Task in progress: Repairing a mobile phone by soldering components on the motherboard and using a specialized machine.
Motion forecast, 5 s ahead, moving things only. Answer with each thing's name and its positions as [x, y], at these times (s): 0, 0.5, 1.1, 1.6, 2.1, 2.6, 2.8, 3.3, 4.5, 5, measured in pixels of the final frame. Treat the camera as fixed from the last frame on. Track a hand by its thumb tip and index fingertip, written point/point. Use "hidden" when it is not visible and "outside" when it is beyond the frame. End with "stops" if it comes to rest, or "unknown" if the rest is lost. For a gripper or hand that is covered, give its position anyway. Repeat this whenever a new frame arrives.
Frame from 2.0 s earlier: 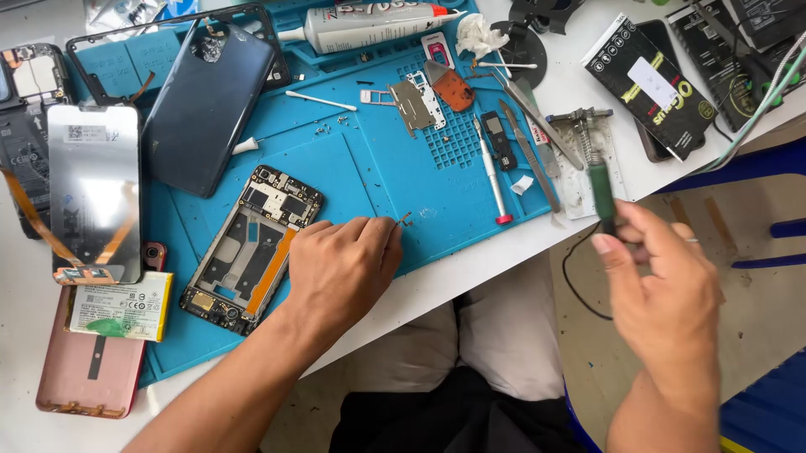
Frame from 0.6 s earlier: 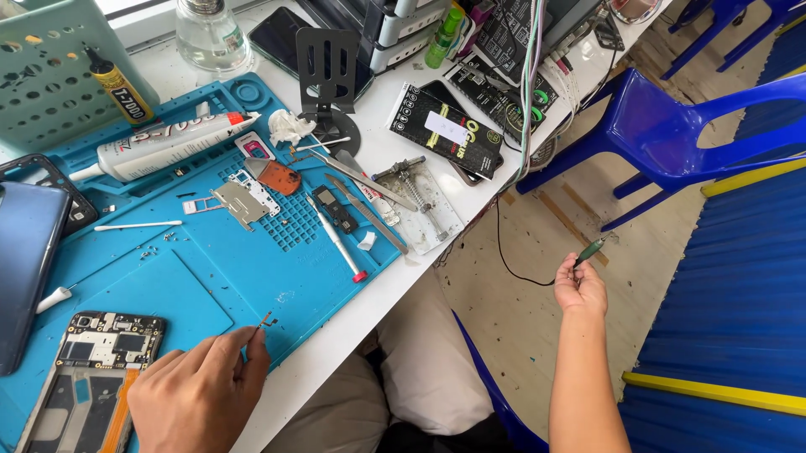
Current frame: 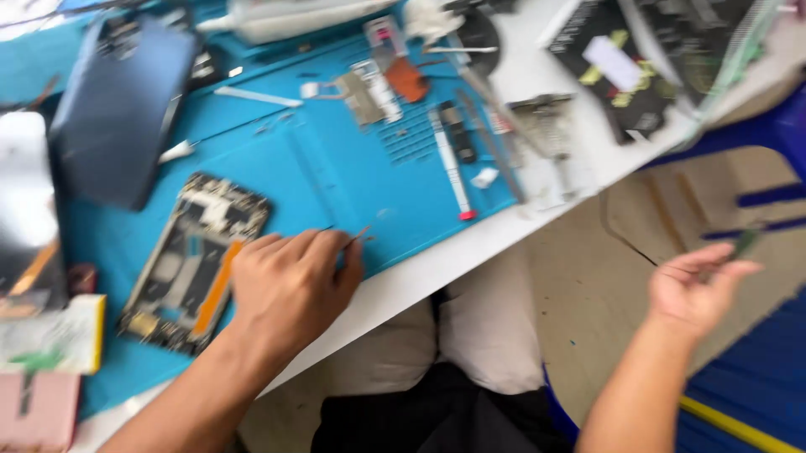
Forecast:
green-handled soldering iron: [739, 247] [657, 243] [487, 236] [486, 238] [489, 243] [469, 249] [470, 249] [440, 276] stops
tiny flex cable piece: [364, 234] [354, 233] [356, 228] [366, 223] [367, 216] [362, 213] [356, 213] [364, 219] stops
left hand: [358, 236]/[336, 270] [348, 236]/[331, 259] [348, 233]/[326, 261] [351, 224]/[340, 244] [359, 226]/[353, 229] [358, 227]/[354, 220] [352, 228]/[348, 220] [388, 279]/[352, 218] stops
right hand: [748, 270]/[744, 261] [757, 288]/[737, 255] [508, 288]/[501, 272] [500, 287]/[495, 271] [506, 289]/[505, 271] [470, 272]/[488, 270] [479, 275]/[486, 254] [443, 293]/[459, 284] [442, 293]/[455, 283] [440, 292]/[453, 282]

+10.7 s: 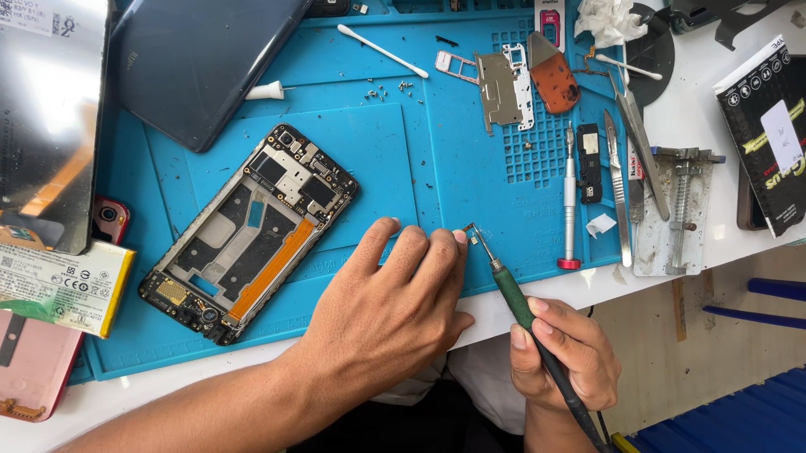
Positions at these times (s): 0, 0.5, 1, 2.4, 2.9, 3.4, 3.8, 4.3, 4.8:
green-handled soldering iron: [523, 312] [522, 312] [521, 311] [521, 312] [523, 312] [521, 313] [524, 320] [542, 325] [542, 311]
left hand: [469, 304]/[459, 232] [471, 306]/[459, 231] [472, 305]/[459, 231] [471, 308]/[461, 231] [470, 307]/[459, 232] [472, 308]/[461, 232] [485, 331]/[463, 243] [479, 323]/[454, 236] [471, 313]/[472, 239]
right hand: [521, 335]/[540, 327] [523, 334]/[541, 325] [520, 334]/[539, 326] [520, 331]/[539, 325] [522, 334]/[541, 328] [520, 331]/[538, 326] [525, 348]/[537, 334] [536, 338]/[552, 331] [543, 334]/[563, 324]

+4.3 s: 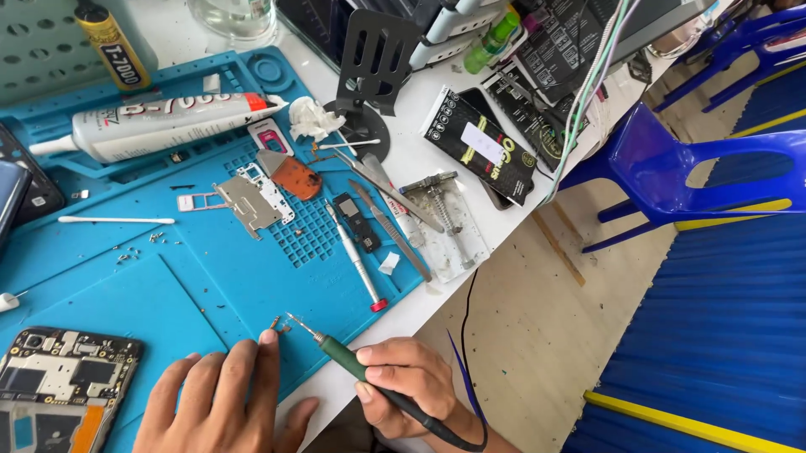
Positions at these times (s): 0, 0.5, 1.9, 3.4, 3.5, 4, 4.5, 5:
green-handled soldering iron: [363, 372] [372, 357] stops
right hand: [364, 387]/[373, 374] [379, 376]/[392, 358] stops

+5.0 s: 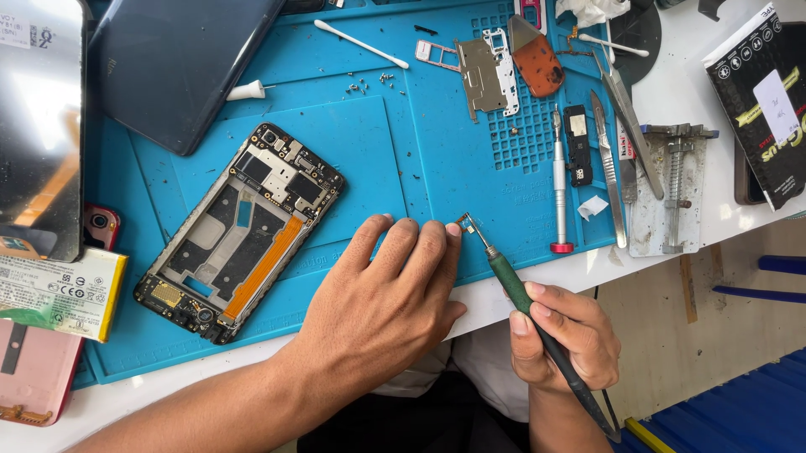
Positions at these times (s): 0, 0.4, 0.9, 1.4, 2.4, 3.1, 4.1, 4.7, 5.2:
right hand: [523, 317]/[540, 311] [523, 318]/[543, 312] [524, 319]/[543, 311] [518, 320]/[538, 314] [508, 319]/[518, 324] [505, 322]/[517, 325] [513, 322]/[526, 320] stops

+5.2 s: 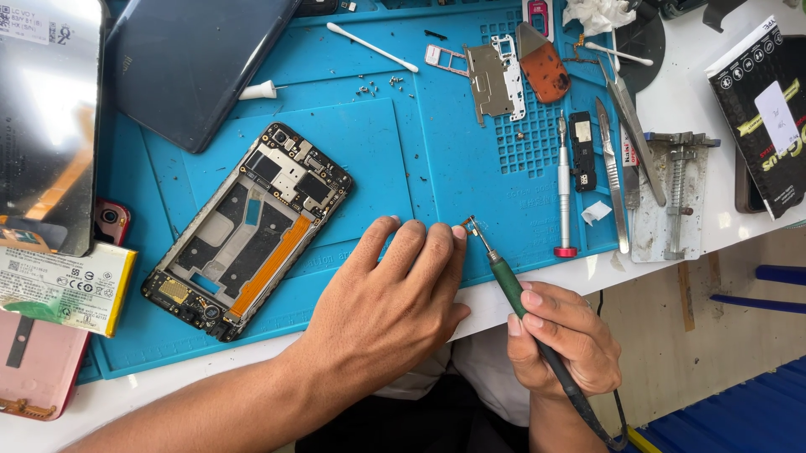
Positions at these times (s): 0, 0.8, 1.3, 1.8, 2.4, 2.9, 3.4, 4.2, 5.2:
green-handled soldering iron: [519, 302] [518, 302] [519, 303] [517, 303] [518, 302] [518, 303] [517, 303] [518, 302] [536, 302]
right hand: [516, 323]/[530, 321] [513, 323]/[527, 322] [513, 323]/[526, 326] [512, 323]/[525, 326] [514, 324]/[528, 323] [514, 325]/[528, 325] [514, 326]/[526, 325] [512, 324]/[527, 326] [534, 322]/[553, 319]

